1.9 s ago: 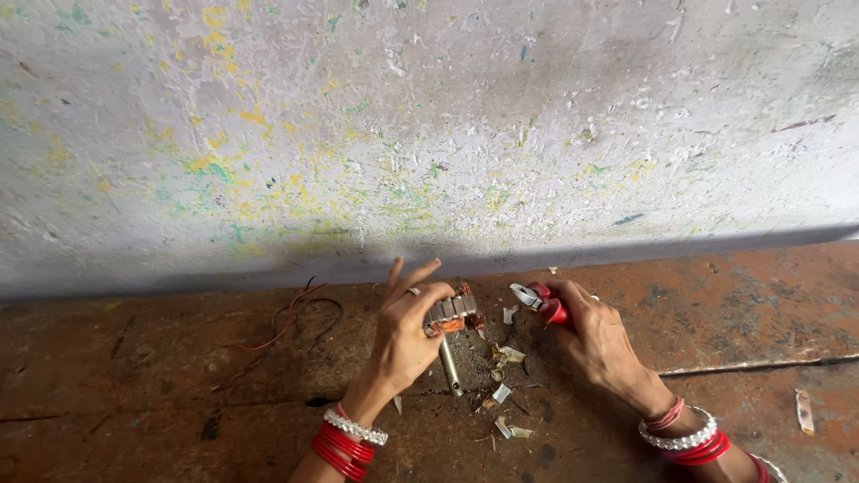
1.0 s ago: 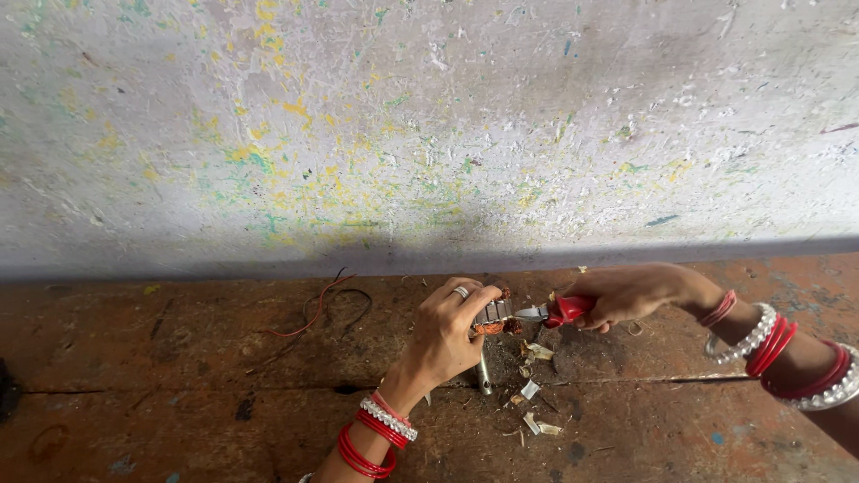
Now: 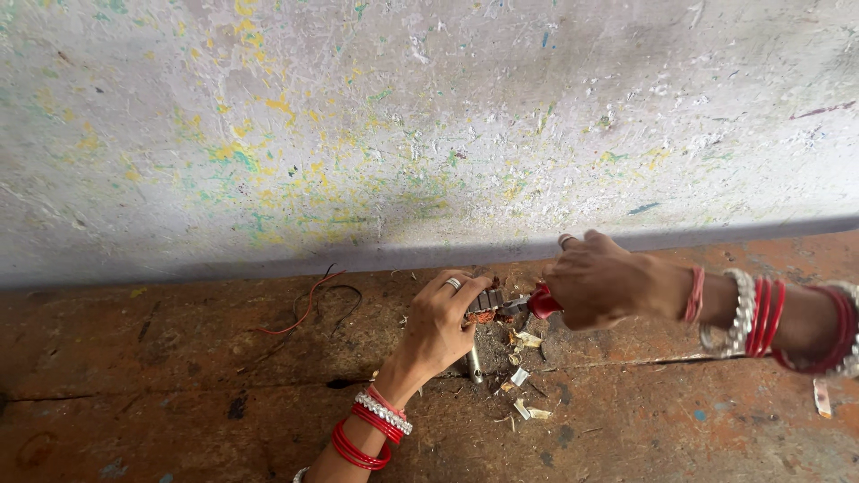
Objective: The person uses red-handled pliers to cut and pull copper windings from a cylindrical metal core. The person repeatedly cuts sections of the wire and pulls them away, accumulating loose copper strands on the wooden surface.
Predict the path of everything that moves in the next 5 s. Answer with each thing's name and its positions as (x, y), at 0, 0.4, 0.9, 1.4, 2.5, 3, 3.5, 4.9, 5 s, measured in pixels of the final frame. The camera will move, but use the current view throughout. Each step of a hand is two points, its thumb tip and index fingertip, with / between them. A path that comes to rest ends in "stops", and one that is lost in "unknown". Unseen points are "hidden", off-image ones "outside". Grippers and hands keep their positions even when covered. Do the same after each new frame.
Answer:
red-handled pliers: (540, 302) (547, 306) (555, 304) (540, 295) (607, 323) stops
left hand: (471, 316)/(484, 281) (494, 317)/(484, 280) (482, 294)/(475, 301) (461, 285)/(472, 288) (489, 326)/(476, 281) (498, 317)/(476, 287) (499, 318)/(474, 290) (492, 307)/(474, 296) (492, 309)/(476, 297)
right hand: (581, 299)/(585, 304) (582, 326)/(554, 322) (556, 302)/(549, 296) (526, 281)/(534, 275) (501, 338)/(501, 298) (494, 334)/(508, 318) (500, 330)/(512, 315) (493, 297)/(489, 308) (500, 294)/(493, 304)

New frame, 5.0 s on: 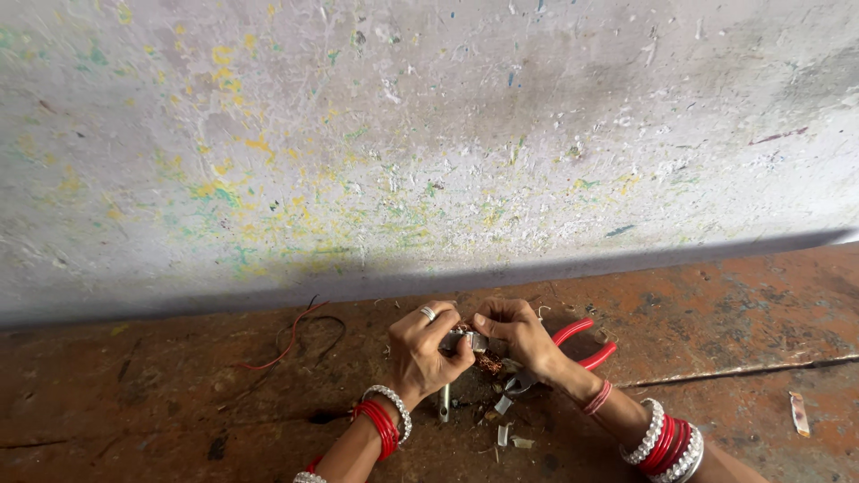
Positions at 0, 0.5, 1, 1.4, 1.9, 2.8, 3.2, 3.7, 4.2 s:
metal motor core with copper windings and shaft: (463, 342) (466, 340) (468, 342) (469, 341) (476, 335) (479, 335) (466, 334) (460, 339) (468, 339)
red-handled pliers: (566, 350) (566, 350) (547, 380) (540, 366) (519, 345) (525, 344) (523, 335) (510, 350) (565, 353)
left hand: (470, 336)/(455, 324) (478, 341)/(463, 320) (483, 374)/(470, 318) (485, 372)/(470, 318) (489, 360)/(464, 312) (494, 354)/(472, 325) (461, 328)/(457, 327) (447, 315)/(460, 316) (443, 313)/(458, 313)
right hand: (479, 319)/(473, 329) (549, 401)/(515, 339) (565, 360)/(561, 354) (564, 363)/(565, 356) (539, 346)/(561, 345) (568, 353)/(551, 352) (540, 327)/(524, 317) (496, 313)/(507, 312) (577, 346)/(558, 321)

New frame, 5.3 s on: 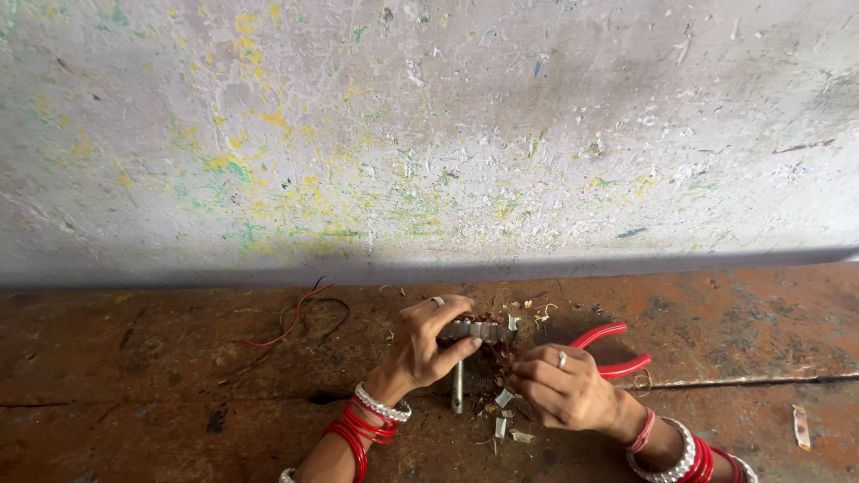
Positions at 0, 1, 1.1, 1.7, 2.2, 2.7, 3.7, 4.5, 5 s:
metal motor core with copper windings and shaft: (471, 331) (478, 329) (479, 330) (486, 332) (487, 329) (495, 326) (487, 330) (496, 327) (501, 327)
left hand: (474, 339)/(471, 317) (486, 341)/(476, 310) (493, 356)/(479, 304) (492, 359)/(481, 313) (491, 346)/(483, 308) (514, 369)/(501, 366) (491, 339)/(485, 319) (494, 334)/(489, 310) (510, 356)/(502, 311)
right hand: (528, 387)/(520, 379) (504, 357)/(509, 340) (509, 358)/(512, 346) (502, 367)/(519, 359) (550, 337)/(555, 329) (524, 351)/(522, 334) (525, 338)/(521, 349) (545, 343)/(534, 319) (518, 352)/(521, 318)

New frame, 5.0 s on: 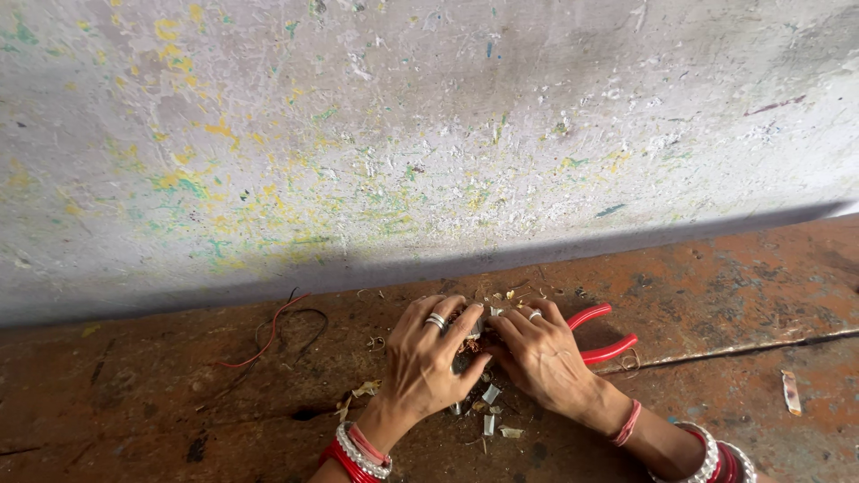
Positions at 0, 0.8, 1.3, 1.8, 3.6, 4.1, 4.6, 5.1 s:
metal motor core with copper windings and shaft: (474, 326) (474, 332) (473, 333) (476, 332) (481, 329) (483, 334) (462, 335) (449, 337)
left hand: (486, 355)/(473, 310) (488, 354)/(473, 308) (489, 346)/(474, 307) (491, 350)/(478, 309) (494, 346)/(481, 308) (497, 349)/(482, 311) (458, 339)/(460, 315) (431, 339)/(446, 320)
right hand: (494, 350)/(494, 315) (495, 354)/(499, 338) (546, 312)/(514, 317) (515, 330)/(505, 295) unknown

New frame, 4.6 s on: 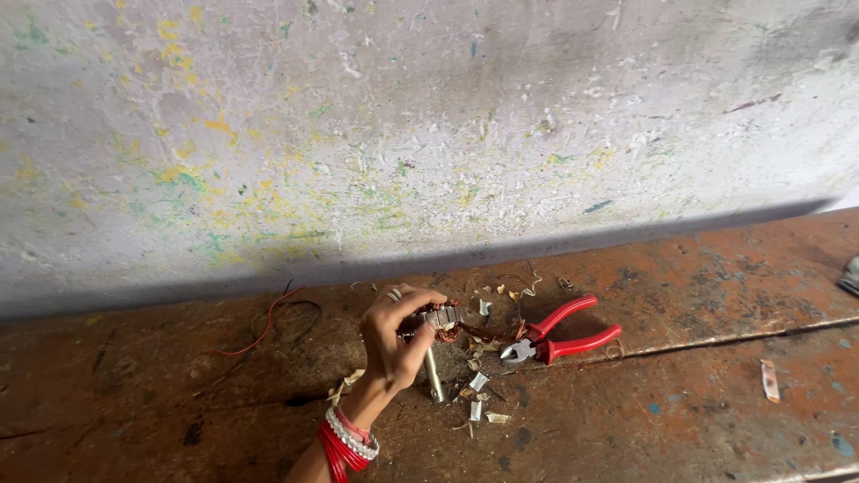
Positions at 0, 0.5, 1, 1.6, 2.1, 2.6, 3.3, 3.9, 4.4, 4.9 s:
metal motor core with copper windings and shaft: (438, 319) (426, 322) (422, 325) (425, 323) (433, 328) (418, 328) (417, 330) (413, 324) (421, 311) (421, 310)
green-handled screwdriver: hidden (683, 365) (617, 361) (623, 363) (621, 368) (616, 366) (620, 379) (626, 390) (621, 378) (580, 382)
left hand: (432, 322)/(436, 301) (408, 323)/(423, 306) (407, 320)/(422, 309) (459, 332)/(418, 302) (460, 344)/(433, 307) (446, 332)/(422, 315) (451, 331)/(421, 314) (435, 334)/(408, 308) (442, 329)/(416, 291) (441, 335)/(417, 295)
right hand: (796, 397)/(811, 382) (578, 347)/(582, 328) (534, 322)/(534, 310) (539, 322)/(540, 314) (537, 327)/(538, 316) (538, 328)/(538, 317) (550, 329)/(534, 308) (546, 338)/(537, 315) (551, 328)/(535, 309) (519, 358)/(499, 320)

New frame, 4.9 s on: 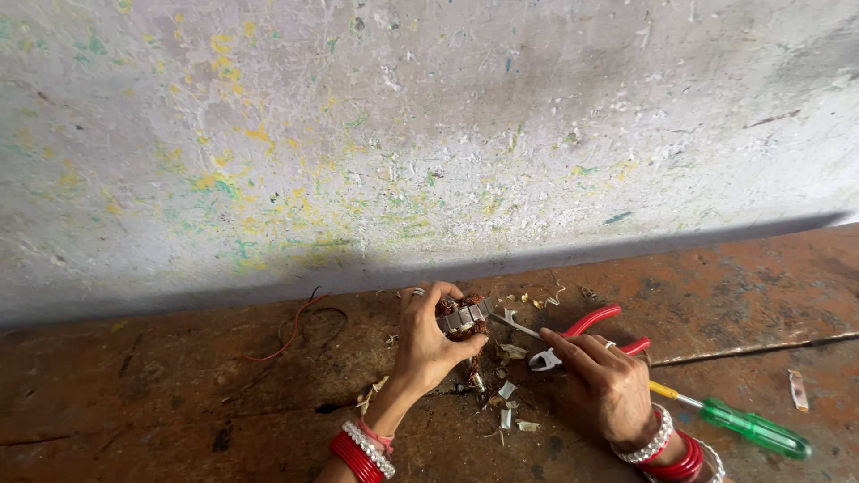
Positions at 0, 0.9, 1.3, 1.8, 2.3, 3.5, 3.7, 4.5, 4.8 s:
red-handled pliers: (574, 345) (574, 345) (570, 354) (562, 337) (535, 341) (532, 331) (533, 332) (524, 308) (528, 316)
green-handled screwdriver: (650, 385) (688, 366) (677, 365) stops
left hand: (483, 343)/(459, 303) (474, 343)/(453, 307) (468, 342)/(449, 312) (483, 351)/(462, 307) (486, 352)/(462, 307) (486, 348)/(457, 308) (477, 338)/(456, 310) (464, 314)/(457, 320) (465, 311)/(458, 319)
right hand: (564, 366)/(546, 328) (618, 315)/(610, 303) (621, 363)/(569, 313) (575, 347)/(567, 319) (545, 357)/(557, 361) (569, 362)/(531, 335) (565, 351)/(538, 340) (530, 297)/(524, 278) (536, 306)/(528, 291)

